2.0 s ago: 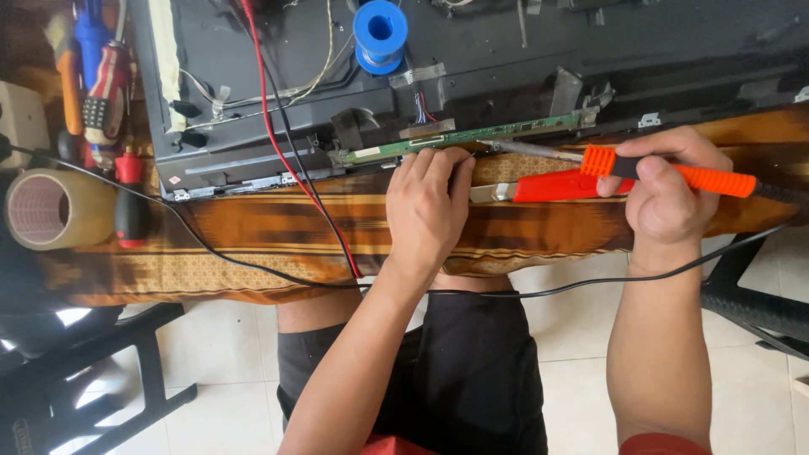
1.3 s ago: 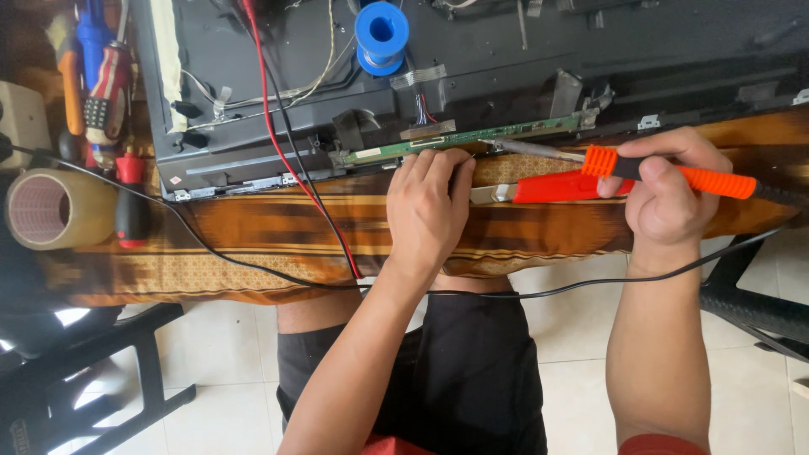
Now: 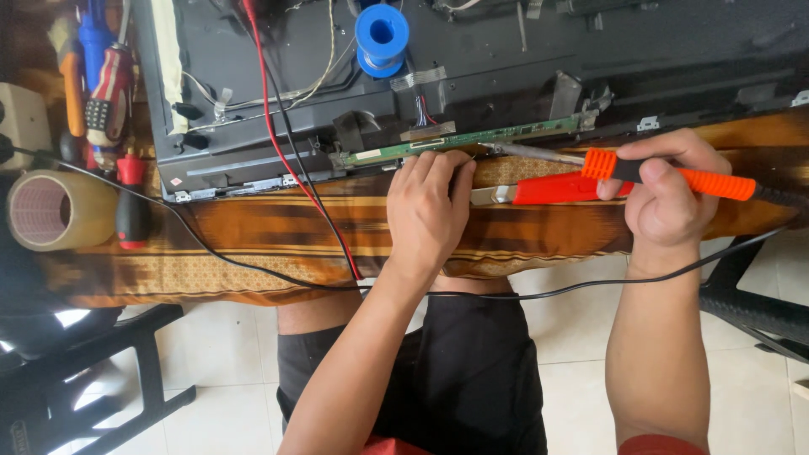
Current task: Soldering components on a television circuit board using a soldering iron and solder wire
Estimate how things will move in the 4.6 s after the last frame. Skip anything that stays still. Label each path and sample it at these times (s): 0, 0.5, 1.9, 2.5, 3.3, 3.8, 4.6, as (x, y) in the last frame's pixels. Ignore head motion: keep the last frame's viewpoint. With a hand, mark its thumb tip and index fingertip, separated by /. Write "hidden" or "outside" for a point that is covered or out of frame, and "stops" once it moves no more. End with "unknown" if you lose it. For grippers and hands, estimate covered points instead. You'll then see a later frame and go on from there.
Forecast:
orange soldering iron: (626, 169) (624, 170) (625, 169) (629, 166) (680, 144) (61, 68) (49, 4)
left hand: (468, 159)/(463, 164) (468, 159)/(464, 163) (468, 159)/(464, 164) (467, 157)/(463, 162) (461, 177)/(451, 168) (119, 229)/(186, 219) (177, 232)/(218, 232)
right hand: (646, 167)/(624, 155) (645, 167)/(624, 155) (647, 165)/(625, 156) (651, 162)/(629, 153) (733, 162)/(691, 121) (59, 98)/(13, 62) (236, 166)/(214, 150)

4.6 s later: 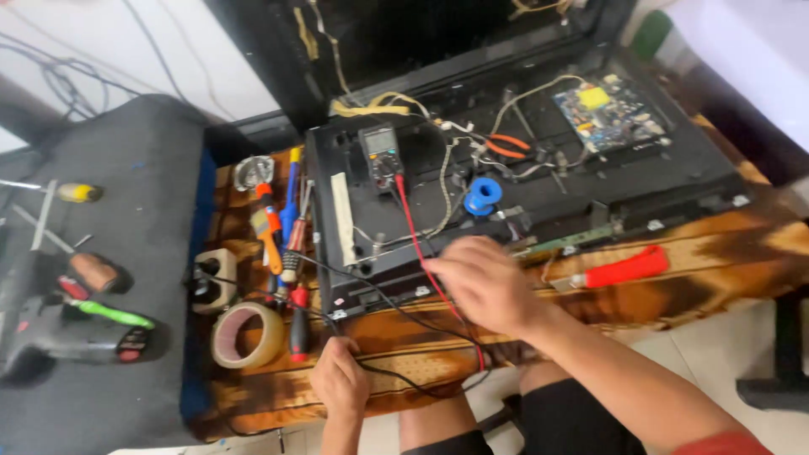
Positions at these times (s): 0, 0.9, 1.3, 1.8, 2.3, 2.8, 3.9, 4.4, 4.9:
left hand: (334, 344)/(355, 345) (560, 261)/(550, 251) (560, 257)/(555, 255) (560, 256)/(556, 255) (560, 255)/(556, 253) (560, 254)/(556, 253) (524, 351)/(523, 345) unknown
right hand: (445, 262)/(431, 255) (625, 252)/(614, 236) (590, 251)/(572, 245) (588, 244)/(578, 245) (581, 248)/(572, 248) (581, 250)/(568, 249) (595, 243)/(594, 238) (577, 239)/(573, 233) (577, 241)/(575, 235)

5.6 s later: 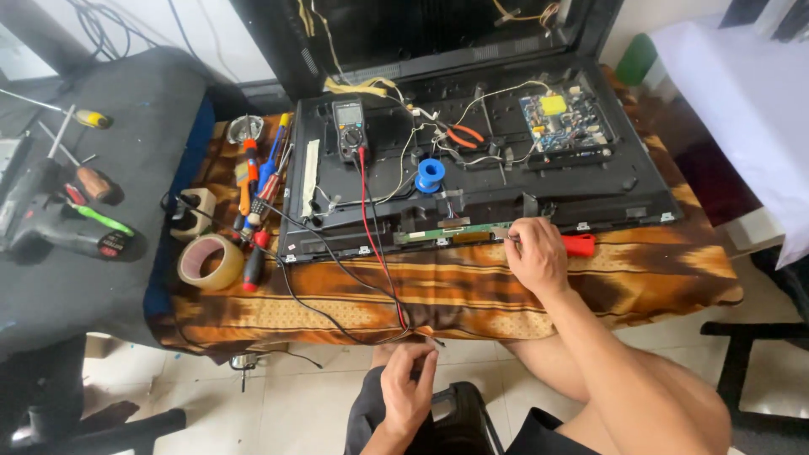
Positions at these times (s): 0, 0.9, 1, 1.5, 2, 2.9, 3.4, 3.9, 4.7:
orange soldering iron: (252, 155) (252, 155) (252, 155) (255, 155) (242, 134) (589, 240) (579, 239) stops
left hand: (433, 354)/(433, 352) (351, 323)/(354, 323) (313, 290)/(316, 287) (307, 272)/(307, 271) (312, 275)/(310, 270) (477, 242)/(476, 243) stops
right hand: (510, 235)/(515, 235) (441, 269)/(446, 260) (390, 238)/(391, 234) (275, 164)/(249, 154) (241, 145)/(241, 130) (601, 237)/(587, 237) (589, 239)/(578, 237) (587, 238)/(578, 238) (582, 239)/(573, 237)

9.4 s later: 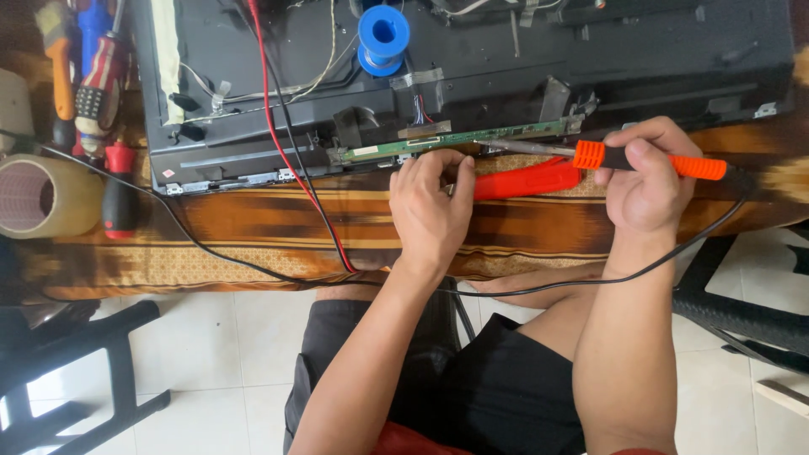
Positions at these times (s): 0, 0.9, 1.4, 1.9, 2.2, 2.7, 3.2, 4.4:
orange soldering iron: (616, 158) (616, 157) (615, 158) (651, 154) (670, 139) outside (673, 109) (615, 132)
left hand: (464, 162)/(462, 167) (465, 161)/(463, 167) (465, 162)/(463, 167) (445, 155)/(443, 163) (439, 156)/(438, 161) (425, 159)/(424, 160) (436, 160)/(438, 160) (467, 162)/(457, 163)
right hand: (631, 152)/(614, 147) (631, 150)/(613, 147) (632, 149)/(615, 144) (671, 145)/(643, 151) (733, 130)/(676, 126) outside (689, 103)/(667, 104) (625, 115)/(615, 121)

